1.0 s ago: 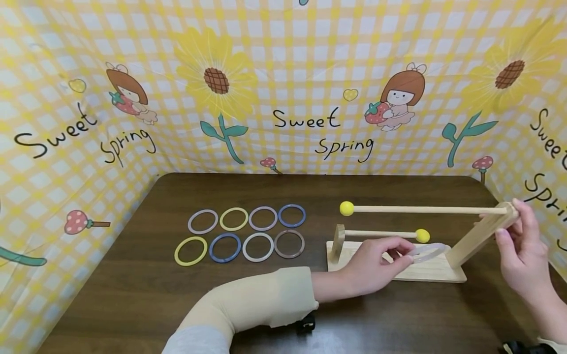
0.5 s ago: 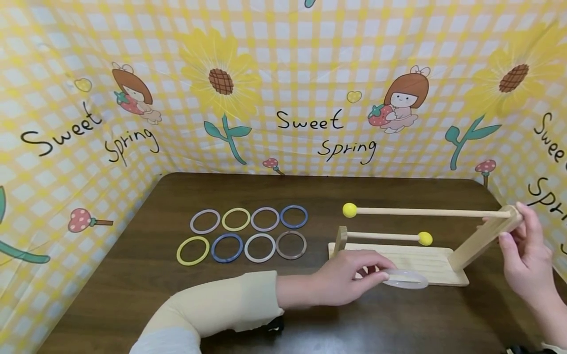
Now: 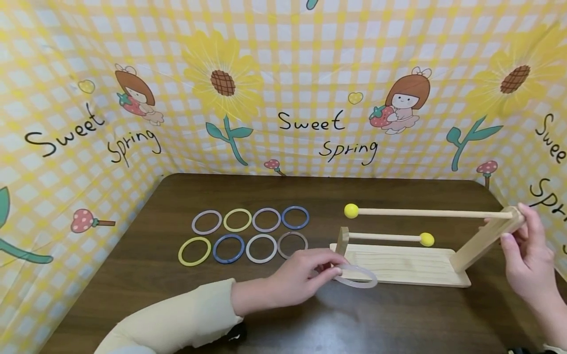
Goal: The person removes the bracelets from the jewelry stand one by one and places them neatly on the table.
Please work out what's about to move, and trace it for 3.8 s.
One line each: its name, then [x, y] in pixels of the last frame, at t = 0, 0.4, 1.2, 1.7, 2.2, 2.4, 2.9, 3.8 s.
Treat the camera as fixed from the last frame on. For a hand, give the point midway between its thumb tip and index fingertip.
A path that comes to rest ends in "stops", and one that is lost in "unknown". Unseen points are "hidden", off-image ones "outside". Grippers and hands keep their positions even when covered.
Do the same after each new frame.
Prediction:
translucent pale pink bracelet: [356, 276] [322, 261] [267, 243] [233, 236] [212, 248] [199, 254] [181, 278] [181, 285]
left hand: [333, 267] [301, 257] [247, 240] [213, 232] [196, 238] [185, 243] [172, 261] [175, 269]

